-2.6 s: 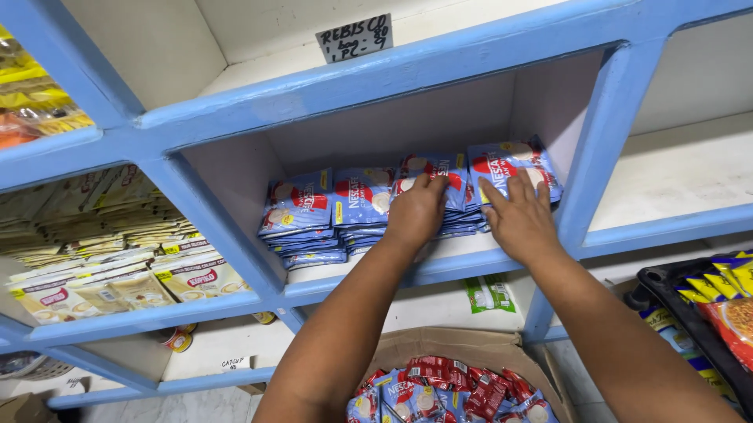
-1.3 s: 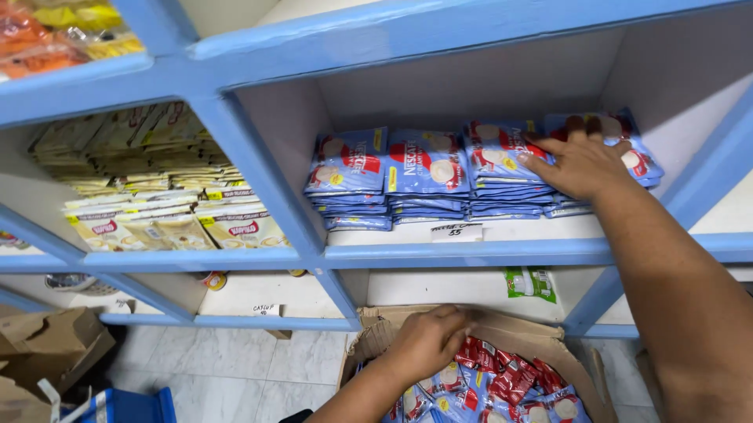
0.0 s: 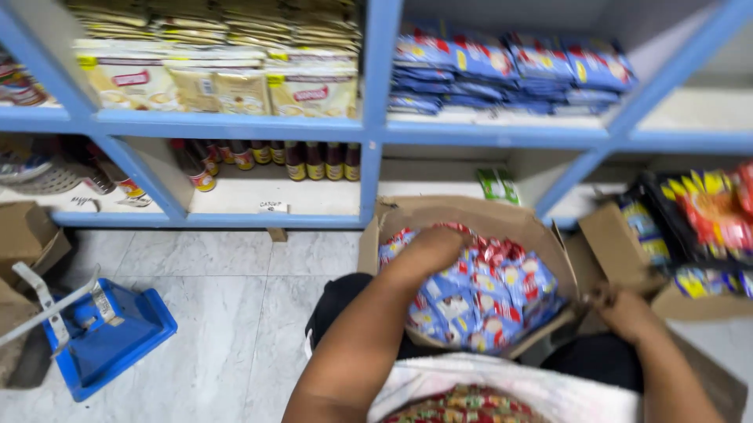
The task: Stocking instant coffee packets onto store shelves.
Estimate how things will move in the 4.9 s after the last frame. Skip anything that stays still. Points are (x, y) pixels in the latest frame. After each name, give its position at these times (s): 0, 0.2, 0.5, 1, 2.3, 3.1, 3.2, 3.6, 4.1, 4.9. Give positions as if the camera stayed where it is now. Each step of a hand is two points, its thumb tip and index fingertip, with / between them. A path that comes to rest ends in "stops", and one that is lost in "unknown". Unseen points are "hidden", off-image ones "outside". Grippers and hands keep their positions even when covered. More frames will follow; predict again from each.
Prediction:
bundle of blue Nescafe sachets: hidden hidden hidden hidden (522, 254) (514, 187) (519, 187) (482, 224) (505, 210) (498, 186)
left hand: (456, 254)/(468, 245) (439, 263)/(450, 250) (424, 269)/(434, 259) (410, 268)/(420, 262) (456, 230)/(465, 227) (487, 196)/(480, 167) (485, 193)/(480, 172) (480, 213)/(480, 194) (493, 199)/(487, 191) (481, 197)/(473, 172)
right hand: (586, 300)/(592, 288) (599, 306)/(607, 293) (573, 292)/(585, 277) (551, 271)/(555, 253) (515, 273)/(511, 269) (557, 183)/(541, 171) (581, 169)/(543, 159) (483, 229)/(475, 213) (511, 201)/(498, 192) (521, 186)/(516, 165)

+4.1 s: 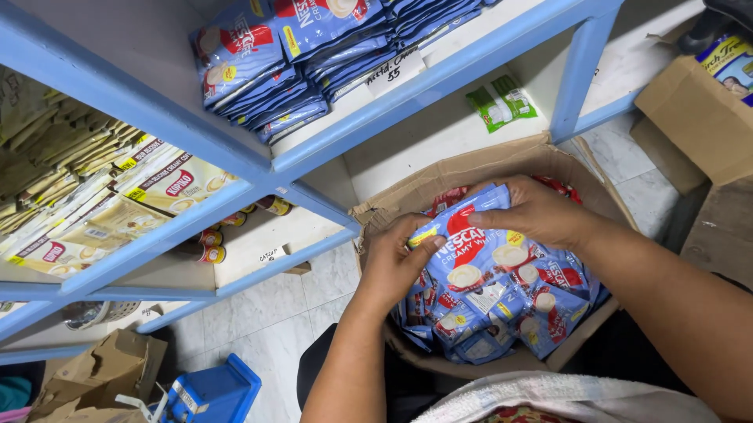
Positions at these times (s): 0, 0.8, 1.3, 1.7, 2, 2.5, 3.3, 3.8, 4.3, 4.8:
bundle of blue Nescafe sachets: (468, 239) (447, 210) (431, 192) (431, 191) (444, 178) (433, 171) (468, 177) (461, 173) (417, 125) outside
left hand: (442, 240)/(435, 225) (431, 232)/(414, 197) (420, 224)/(412, 202) (419, 219)/(409, 202) (413, 219)/(413, 200) (407, 211)/(405, 199) (417, 202)/(416, 184) (433, 201)/(423, 168) (395, 150)/(387, 125) outside
right hand: (473, 220)/(458, 206) (471, 208)/(460, 172) (468, 213)/(453, 191) (465, 202)/(452, 187) (485, 184)/(469, 170) (492, 174)/(475, 172) (506, 152)/(495, 147) (508, 149)/(494, 148) (460, 129)/(448, 110) outside

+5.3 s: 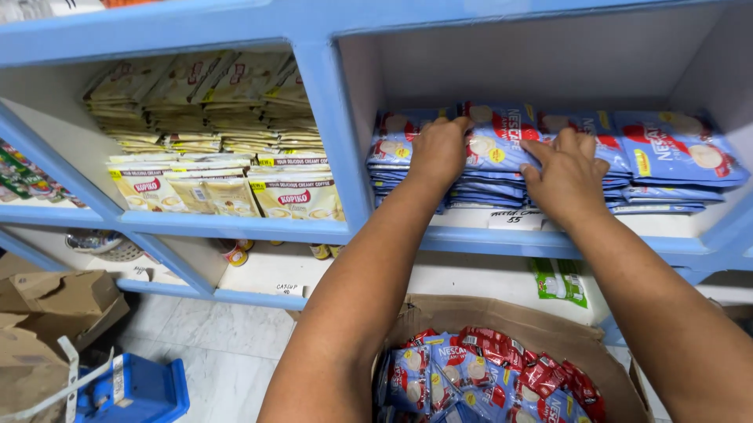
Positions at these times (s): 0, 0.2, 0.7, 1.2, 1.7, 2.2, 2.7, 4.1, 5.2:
bundle of blue Nescafe sachets: hidden hidden hidden hidden hidden outside outside (531, 379) (502, 370)
left hand: (462, 136)/(471, 121) (463, 142)/(473, 126) (460, 147)/(453, 138) (464, 151)/(454, 144) (447, 275)/(451, 261) (450, 365)/(465, 356) (442, 368)/(459, 361) (499, 368)/(494, 324) (477, 357)/(467, 331)
right hand: (521, 172)/(522, 145) (492, 182)/(497, 134) (481, 195)/(474, 139) (485, 199)/(478, 143) (472, 292)/(469, 272) outside outside/(518, 413) (605, 373)/(577, 358) (522, 374)/(515, 361)

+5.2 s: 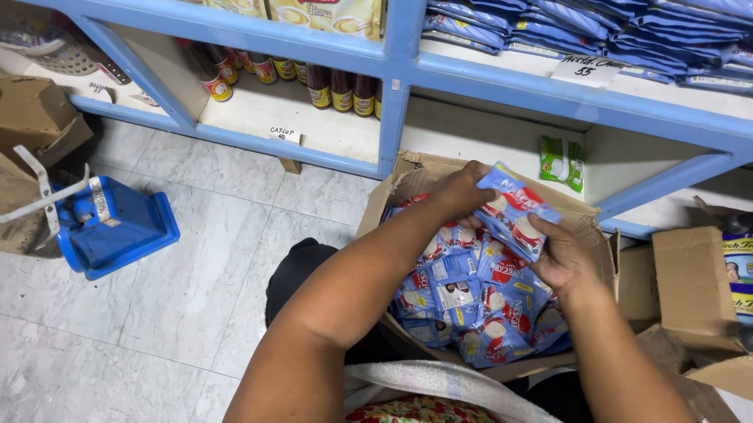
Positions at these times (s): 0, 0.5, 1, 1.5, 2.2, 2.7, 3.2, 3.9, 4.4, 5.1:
bundle of blue Nescafe sachets: (515, 211) (522, 204) (539, 188) (556, 181) (544, 176) (571, 165) (619, 202) (584, 180) (571, 123) (563, 29)
left hand: (498, 197)/(488, 176) (499, 194)/(490, 170) (499, 192)/(508, 155) (510, 184)/(514, 136) (509, 174)/(510, 129) (531, 187)/(546, 168) (542, 186)/(550, 161) (545, 172)/(542, 142) (534, 128)/(519, 84) (501, 75)/(513, 33)
right hand: (534, 215)/(527, 207) (538, 220)/(538, 210) (556, 213)/(556, 186) (568, 204)/(573, 177) (579, 194)/(573, 184) (580, 191)/(584, 176) (659, 195)/(667, 167) (627, 192)/(669, 145) (614, 144)/(604, 98) (601, 54)/(595, 4)

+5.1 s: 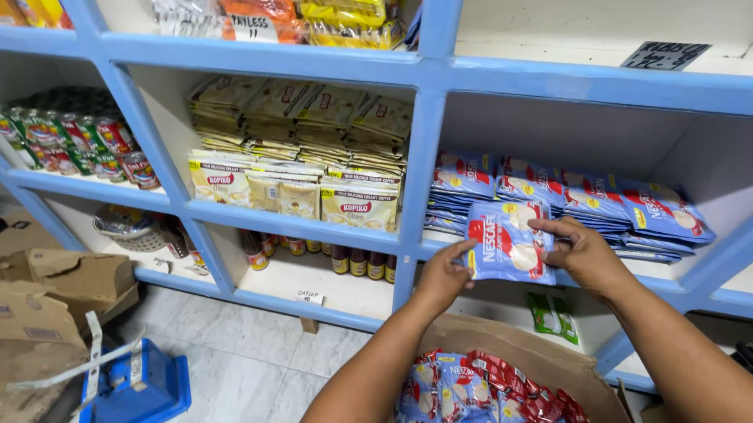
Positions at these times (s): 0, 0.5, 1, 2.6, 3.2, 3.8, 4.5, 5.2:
bundle of blue Nescafe sachets: (511, 242) (476, 154) (451, 166) hidden hidden hidden hidden (440, 159)
bundle of blue Nescafe sachets: hidden hidden hidden hidden hidden outside outside (499, 347)
left hand: (472, 270)/(476, 241) (439, 183)/(448, 155) (431, 190)/(438, 161) (449, 339)/(464, 328) (446, 342)/(459, 334) (442, 338)/(452, 334) (430, 334)/(443, 326) (478, 349)/(486, 329)
right hand: (542, 261)/(529, 228) (501, 173)/(497, 143) (468, 178)/(467, 154) (480, 198)/(479, 203) (449, 417)/(451, 408) (494, 420)/(504, 411) (478, 369)/(476, 367) (547, 352)/(545, 325)

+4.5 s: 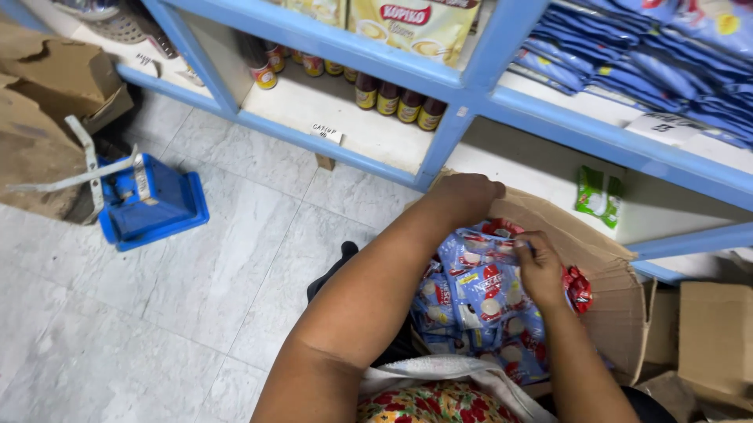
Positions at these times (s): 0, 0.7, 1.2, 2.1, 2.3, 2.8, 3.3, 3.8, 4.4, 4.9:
bundle of blue Nescafe sachets: (488, 291) (577, 238) (571, 245) (533, 245) (534, 244) (554, 228) (577, 218) (591, 213) (597, 266) (580, 248)
left hand: (482, 204)/(498, 197) (547, 236)/(561, 214) (537, 235)/(540, 212) (512, 226)/(514, 203) (510, 225)/(514, 210) (517, 218)/(531, 194) (536, 212)/(554, 188) (540, 218)/(561, 182) (546, 252)/(565, 215) (557, 234)/(566, 211)
right hand: (519, 243)/(517, 241) (645, 258)/(653, 226) (579, 263)/(596, 239) (557, 260)/(553, 243) (559, 261)/(553, 243) (569, 260)/(589, 232) (577, 255)/(579, 231) (596, 263)/(601, 233) (629, 291)/(637, 270) (613, 270)/(611, 239)

